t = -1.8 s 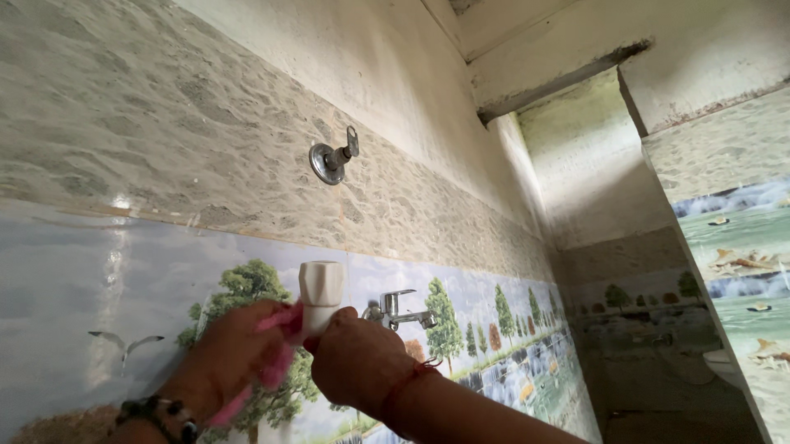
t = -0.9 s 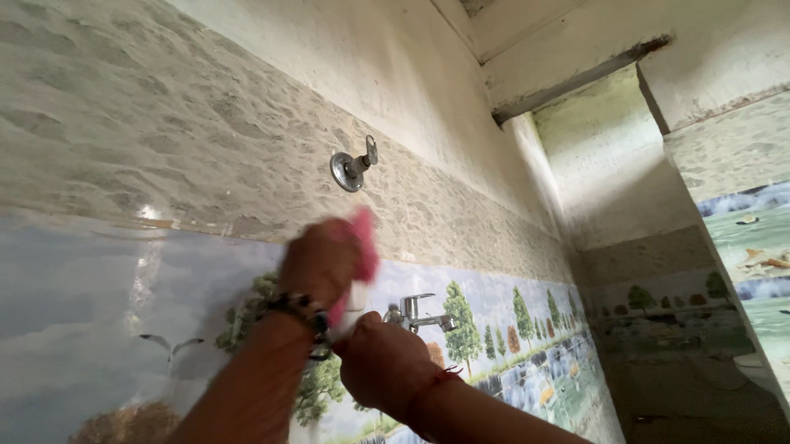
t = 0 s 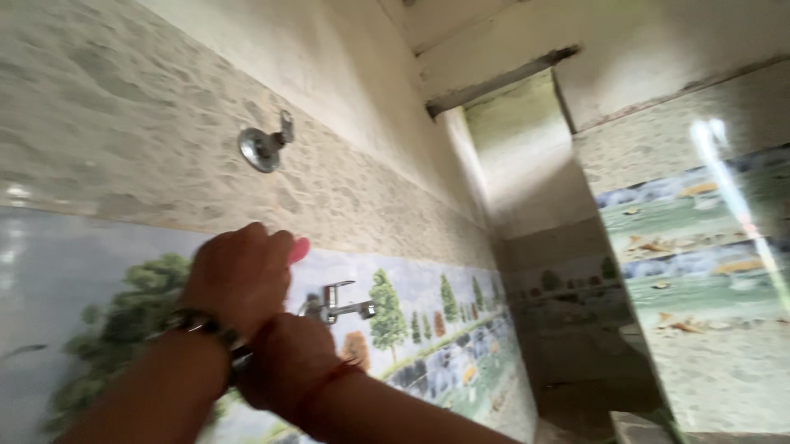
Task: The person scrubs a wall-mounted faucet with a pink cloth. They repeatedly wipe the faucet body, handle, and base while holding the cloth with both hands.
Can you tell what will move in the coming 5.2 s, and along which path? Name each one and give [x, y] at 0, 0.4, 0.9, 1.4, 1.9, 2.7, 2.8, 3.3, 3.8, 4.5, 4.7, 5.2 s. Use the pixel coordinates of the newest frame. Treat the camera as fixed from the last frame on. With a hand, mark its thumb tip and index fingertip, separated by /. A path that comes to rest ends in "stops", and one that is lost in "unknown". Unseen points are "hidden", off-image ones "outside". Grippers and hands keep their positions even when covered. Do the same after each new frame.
pink scrubbing cloth: [298, 252] [296, 245] [214, 274] [286, 245] [280, 255] [270, 272] [255, 295] [276, 284] [283, 343] [288, 325] [289, 307] [271, 361]
left hand: [285, 259]/[282, 253] [298, 251]/[281, 259] [277, 262]/[266, 270] [306, 180]/[299, 216] [260, 209]/[244, 220] [279, 248]/[284, 254] [278, 245]/[287, 243] [258, 237]/[267, 264] [231, 255]/[272, 291] [230, 253]/[266, 290] [241, 261]/[266, 281] [263, 270]/[261, 289]
right hand: [244, 369]/[261, 368] [268, 357]/[259, 352] [258, 379]/[262, 367] [306, 198]/[276, 212] [241, 275]/[265, 240] [257, 274]/[272, 289] [235, 312]/[259, 309] [259, 281]/[280, 278] [258, 316]/[284, 330] [271, 288]/[269, 307] [288, 267]/[263, 283] [255, 303]/[234, 326]

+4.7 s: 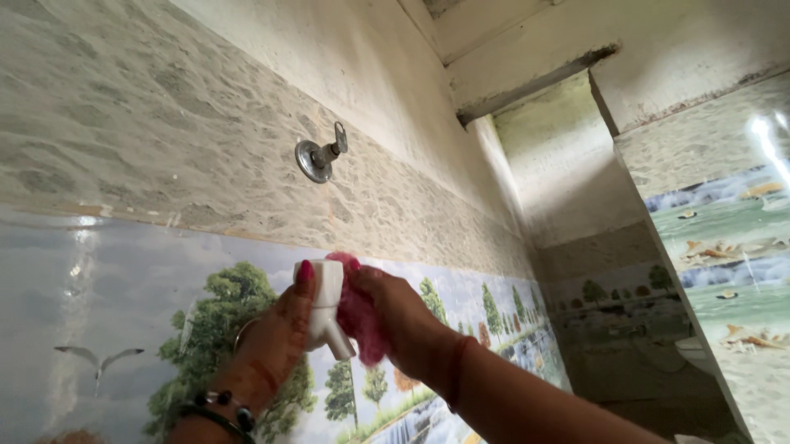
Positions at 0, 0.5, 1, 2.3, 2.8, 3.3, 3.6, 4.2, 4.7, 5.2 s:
pink scrubbing cloth: [358, 313] [338, 369] [357, 333] [287, 309] [289, 322] [280, 323] [278, 341] [290, 319] [280, 345] [273, 324]
left hand: [309, 269]/[325, 289] [332, 276]/[322, 297] [293, 269]/[335, 297] [316, 278]/[293, 254] [305, 323]/[283, 312] [281, 305]/[284, 317] [282, 337]/[277, 326] [292, 354]/[283, 315] [291, 345]/[286, 314] [276, 328]/[273, 321]
right hand: [354, 273]/[331, 290] [319, 310]/[300, 334] [348, 286]/[311, 295] [344, 225]/[287, 290] [283, 250]/[275, 272] [287, 245]/[297, 258] [324, 237]/[288, 260] [331, 252]/[297, 263] stops

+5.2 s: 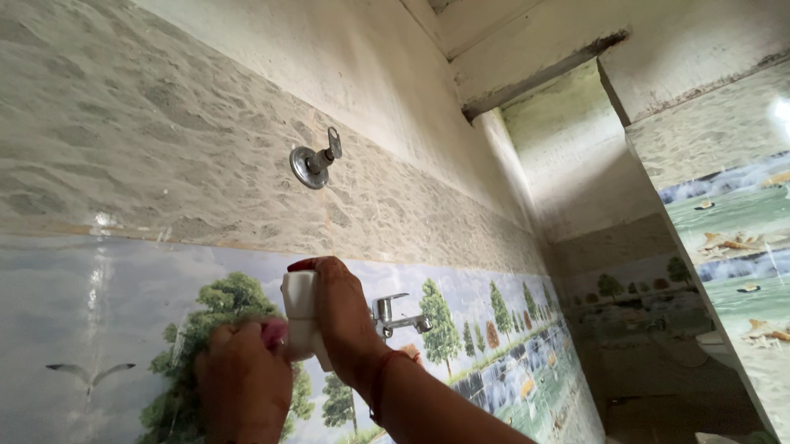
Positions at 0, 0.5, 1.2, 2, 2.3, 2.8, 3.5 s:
pink scrubbing cloth: [274, 333] [240, 359] [301, 375] [340, 401] [334, 383] [317, 380] [327, 384]
left hand: [277, 337]/[274, 330] [291, 331]/[292, 334] [294, 353]/[299, 355] [271, 342]/[289, 360] [328, 259]/[286, 268] [309, 276]/[319, 305] [308, 280]/[316, 291]
right hand: [327, 258]/[294, 273] [330, 262]/[297, 275] [336, 258]/[300, 275] [344, 417]/[354, 402] [352, 353]/[338, 346] [331, 334]/[307, 342] [334, 350]/[319, 351]

